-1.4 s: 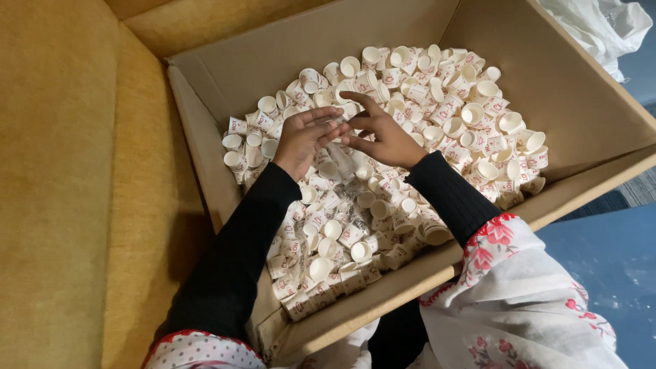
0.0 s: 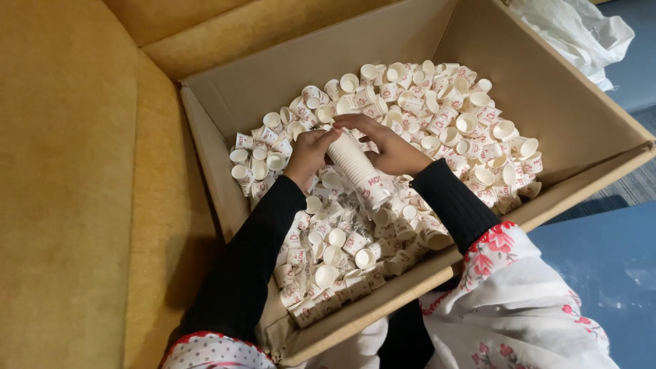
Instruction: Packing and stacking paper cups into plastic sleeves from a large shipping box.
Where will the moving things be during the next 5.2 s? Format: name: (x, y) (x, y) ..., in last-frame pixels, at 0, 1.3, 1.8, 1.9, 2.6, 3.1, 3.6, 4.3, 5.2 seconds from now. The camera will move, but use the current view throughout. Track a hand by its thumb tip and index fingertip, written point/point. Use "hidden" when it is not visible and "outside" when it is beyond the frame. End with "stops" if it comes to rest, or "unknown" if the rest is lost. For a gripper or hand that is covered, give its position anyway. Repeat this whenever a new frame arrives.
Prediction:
long sleeved stack of paper cups: (357, 169) outside (647, 234) stops
short stack of paper cups: hidden hidden hidden hidden (366, 124) (355, 117) (347, 109) (349, 109) (353, 113)
left hand: (338, 134)/(343, 142) (451, 268)/(463, 255) (437, 249)/(451, 225) (414, 202)/(423, 178) (371, 127)/(366, 122) (373, 119)/(345, 112) (358, 116)/(343, 110) (347, 123)/(335, 93) (365, 115)/(343, 103)
right hand: (366, 152)/(340, 123) (595, 248)/outside (465, 194)/(467, 187) (448, 170)/(447, 165) (395, 183)/(389, 182) (360, 140)/(351, 115) (381, 203)/(361, 195) (362, 98)/(363, 110) (383, 156)/(375, 152)

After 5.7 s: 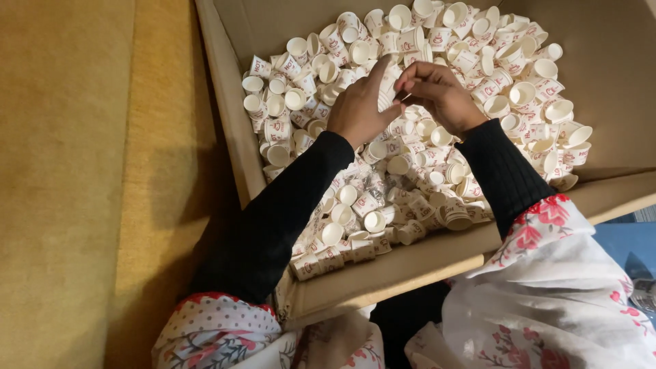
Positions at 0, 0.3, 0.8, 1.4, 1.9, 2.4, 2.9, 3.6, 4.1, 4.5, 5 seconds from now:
short stack of paper cups: (386, 92) (382, 96) (391, 95) (389, 98) (397, 103) (396, 94) (404, 110) (401, 101) (404, 95) (392, 86) (391, 85)
left hand: (398, 110)/(380, 54) (397, 106)/(376, 81) (399, 116)/(383, 78) (399, 113)/(389, 83) (402, 122)/(392, 90) (413, 105)/(398, 82) (415, 124)/(405, 94) (417, 113)/(404, 50) (410, 116)/(396, 66) (403, 96)/(390, 81) (323, 121)/(317, 117)
right hand: (409, 80)/(403, 84) (412, 127)/(402, 130) (417, 89)/(407, 92) (414, 130)/(408, 133) (430, 94)/(418, 77) (418, 90)/(408, 86) (399, 183)/(391, 167) (417, 76)/(404, 75) (406, 95)/(415, 47) (395, 78)/(399, 46) (383, 108)/(395, 64)

